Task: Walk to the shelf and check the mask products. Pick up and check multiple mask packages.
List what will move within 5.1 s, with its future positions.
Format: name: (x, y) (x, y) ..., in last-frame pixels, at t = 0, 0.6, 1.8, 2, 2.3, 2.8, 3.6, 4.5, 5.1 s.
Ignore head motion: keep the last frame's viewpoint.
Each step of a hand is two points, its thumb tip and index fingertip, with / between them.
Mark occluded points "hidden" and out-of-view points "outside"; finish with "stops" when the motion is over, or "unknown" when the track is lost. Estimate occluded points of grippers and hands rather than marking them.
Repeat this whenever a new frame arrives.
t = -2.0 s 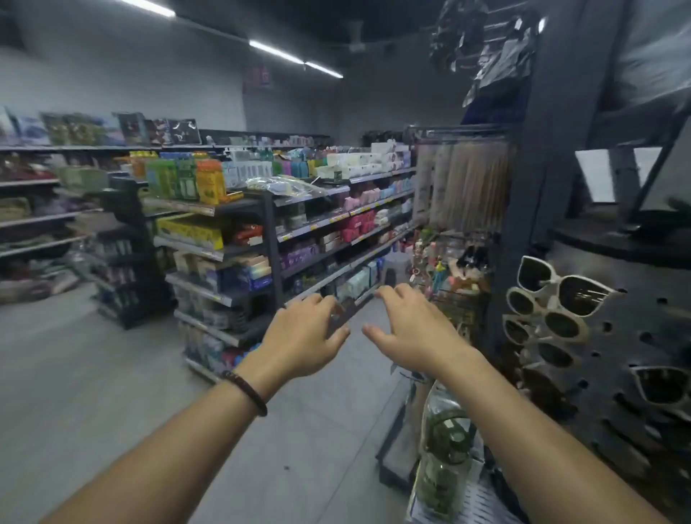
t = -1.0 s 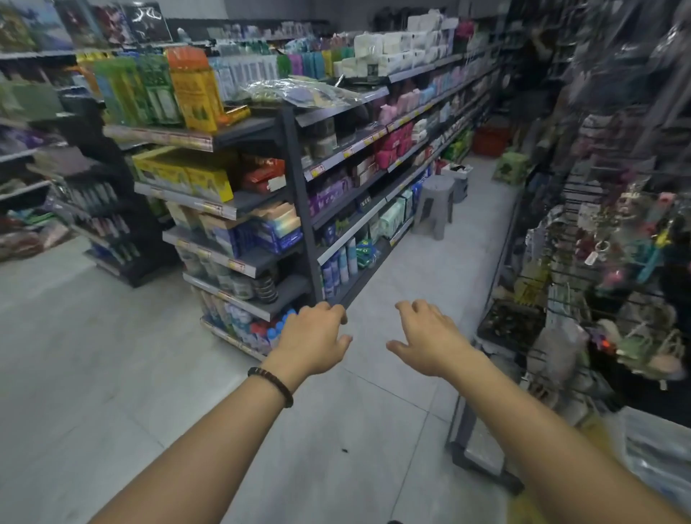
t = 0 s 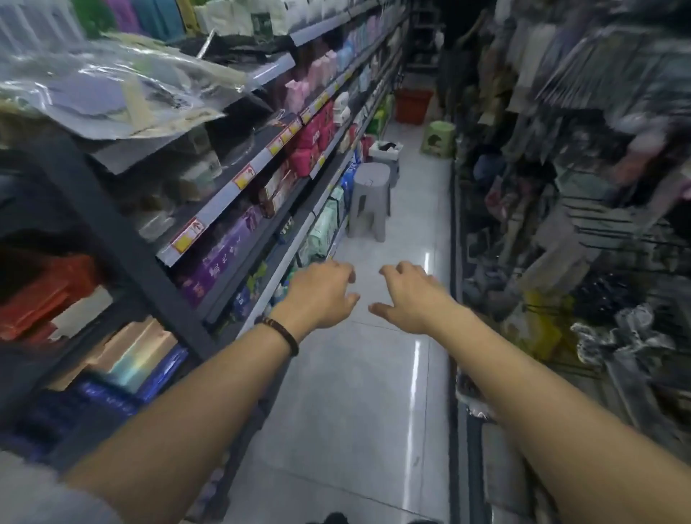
white blue-striped packet with flat grey mask: hidden hidden (555, 63) (555, 63) (555, 63) (558, 60) (562, 67) (530, 91) (566, 112)
left hand: (358, 294)/(351, 278) (401, 175)/(395, 170) (438, 92)/(437, 91) (460, 78)/(459, 78) (496, 65)/(499, 66) (545, 50)/(559, 47) (554, 51)/(564, 52) (541, 59)/(545, 58) (585, 71)/(586, 66)
right hand: (369, 303)/(386, 272) (412, 188)/(423, 177) (446, 100)/(457, 96) (465, 86)/(477, 83) (494, 69)/(511, 65) (539, 48)/(555, 45) (557, 45)/(567, 51) (538, 65)/(550, 58) (583, 83)/(598, 79)

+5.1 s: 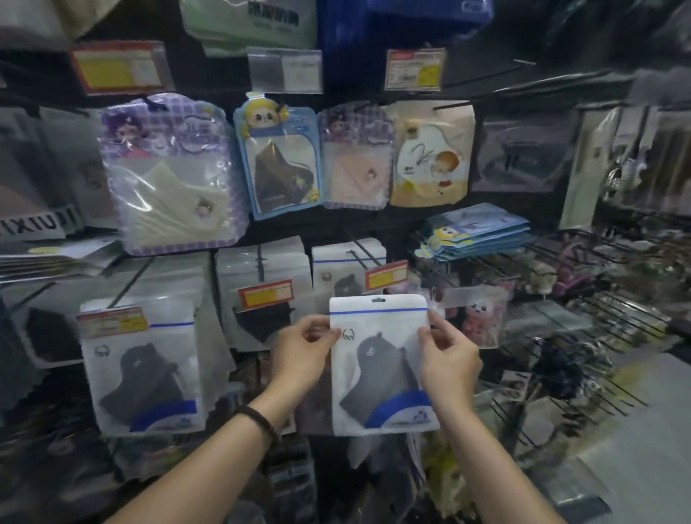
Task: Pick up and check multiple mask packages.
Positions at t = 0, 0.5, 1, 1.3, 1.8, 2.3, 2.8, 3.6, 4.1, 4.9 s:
white blue-striped packet with flat grey mask: (382, 365) (377, 334) (368, 328) (363, 319) (365, 318) (369, 332) (381, 371) (381, 367) (376, 339) (375, 335)
left hand: (339, 325)/(336, 320) (335, 307)/(331, 300) (334, 299)/(329, 299) (329, 292)/(325, 288) (329, 296)/(329, 294) (336, 300)/(334, 292) (338, 326)/(338, 315) (342, 304)/(349, 309) (340, 283)/(347, 291) (339, 287)/(349, 293)
right hand: (426, 324)/(432, 309) (424, 301)/(426, 287) (391, 308)/(402, 287) (381, 307)/(384, 294) (393, 291)/(402, 283) (399, 297)/(404, 288) (414, 313)/(411, 309) (416, 307)/(410, 312) (410, 283)/(406, 294) (407, 283)/(401, 289)

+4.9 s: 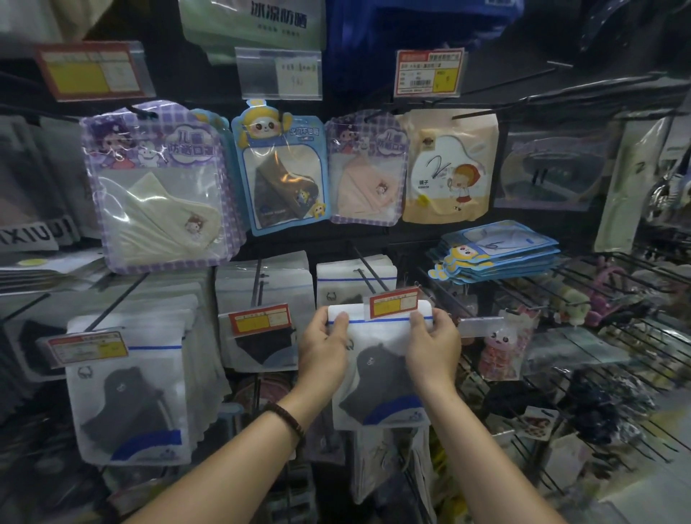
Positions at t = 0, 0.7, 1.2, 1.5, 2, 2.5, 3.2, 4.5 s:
white blue-striped packet with flat grey mask: (380, 365) (384, 363) (370, 333) (369, 330) (365, 335) stops
white blue-striped packet with flat grey mask: (128, 390) (128, 390) (128, 390) (128, 390) (128, 390) (119, 393) (128, 393) (129, 493)
left hand: (342, 311)/(352, 318) (343, 308)/(353, 317) (336, 292)/(341, 300) (333, 342)/(330, 331) (105, 426)/(112, 428) (66, 389)/(62, 351) (70, 379)/(73, 347) (52, 421)/(60, 405)
right hand: (417, 309)/(410, 316) (421, 306)/(415, 310) (396, 304)/(403, 295) (381, 334)/(401, 315) (182, 420)/(193, 394) (128, 389)/(154, 357) (129, 380)/(156, 365) (178, 413)/(177, 401)

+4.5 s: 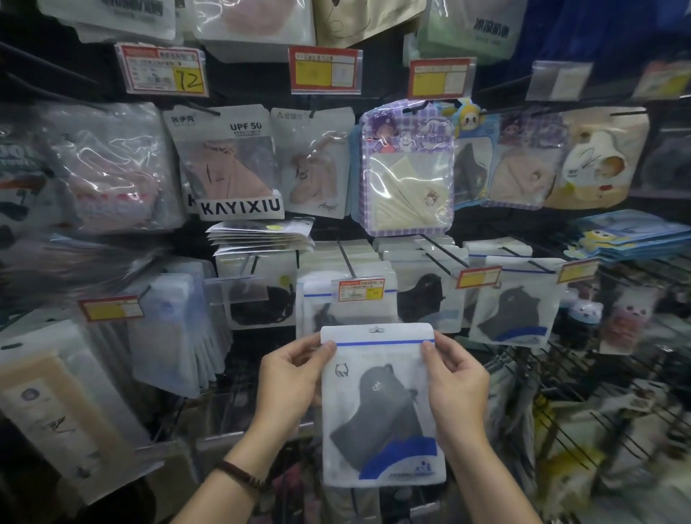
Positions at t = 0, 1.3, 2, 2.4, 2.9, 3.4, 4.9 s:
white blue-striped packet with flat grey mask: (381, 405) (548, 336) (526, 320) (517, 306) stops
white blue-striped packet with crumpled dark mask: (345, 311) (345, 311) (345, 311) (345, 311) (345, 311) (350, 330) (404, 381)
left hand: (332, 345)/(331, 335) (512, 289)/(517, 285) (497, 274)/(488, 271) (496, 271)/(489, 273) (428, 344)/(434, 349) (325, 332)/(299, 309) (353, 340)/(350, 331)
right hand: (430, 344)/(432, 334) (602, 289)/(601, 281) (570, 284)/(566, 269) (549, 287)/(559, 269) (466, 342)/(466, 330) (381, 323)/(400, 297) (451, 340)/(454, 334)

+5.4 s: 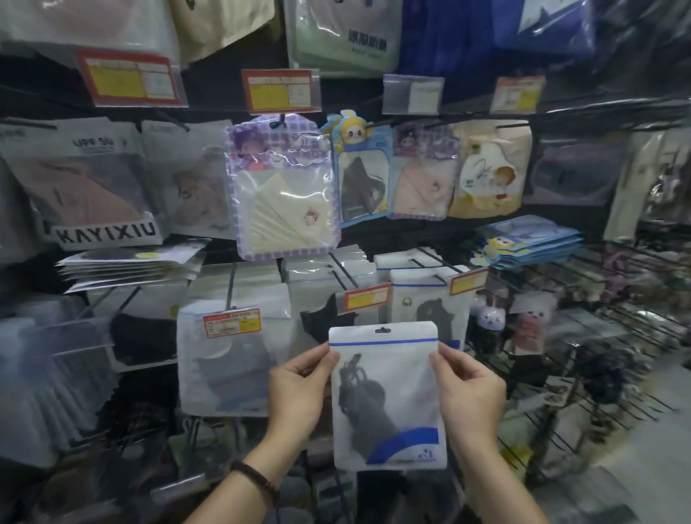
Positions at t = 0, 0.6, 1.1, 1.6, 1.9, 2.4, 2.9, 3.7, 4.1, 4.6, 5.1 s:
white blue-striped packet with crumpled dark mask: (387, 397) (452, 346) (442, 340) (428, 324) (426, 317) (438, 315) stops
glossy pale packet with light blue mask: (234, 353) (234, 353) (234, 353) (234, 353) (234, 353) (234, 353) (241, 358) (245, 402) (291, 418) (335, 401) (358, 353)
left hand: (339, 354)/(336, 343) (410, 304)/(406, 298) (408, 303)/(402, 296) (397, 297)/(394, 298) (393, 308)/(391, 308) (252, 374)/(252, 379) (212, 360)/(180, 333) (178, 375)/(175, 367) (225, 393)/(222, 385) (277, 369)/(274, 362) (304, 331)/(301, 325)
right hand: (439, 353)/(441, 345) (502, 304)/(501, 297) (474, 313)/(480, 295) (447, 307)/(460, 288) (439, 320)/(465, 299) (301, 374)/(304, 353) (261, 345)/(284, 327) (300, 351)/(301, 354) (343, 367)/(349, 357) (386, 352)/(392, 340) (403, 311)/(410, 303)

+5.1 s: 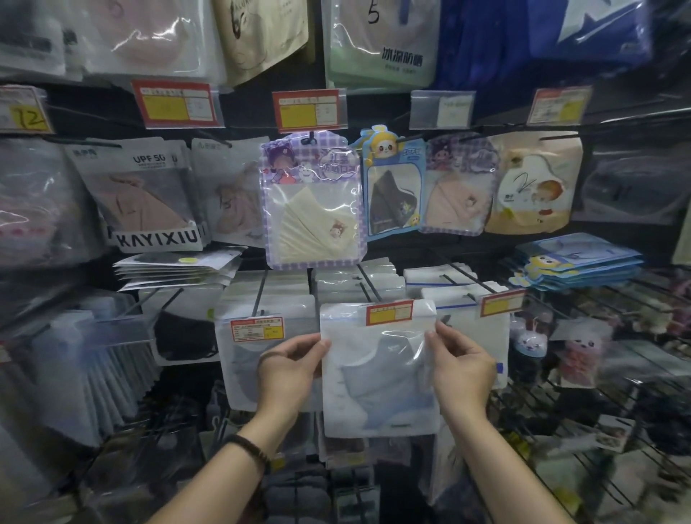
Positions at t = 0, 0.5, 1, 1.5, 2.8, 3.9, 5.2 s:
glossy pale packet with light blue mask: (379, 370) (385, 379) (382, 370) (367, 346) (365, 328) (365, 328) hidden
glossy pale packet with light blue mask: (259, 351) (259, 351) (259, 351) (259, 351) (255, 368) (336, 421) (385, 383)
left hand: (326, 343)/(323, 336) (325, 347)/(323, 341) (327, 338)/(320, 339) (321, 325)/(318, 329) (212, 350)/(214, 349) (283, 387)/(280, 376) (325, 348)/(322, 339)
right hand: (428, 330)/(436, 321) (429, 334)/(435, 322) (426, 323)/(424, 316) (392, 327)/(415, 303) (301, 351)/(313, 344) (394, 379)/(398, 369) (432, 336)/(436, 328)

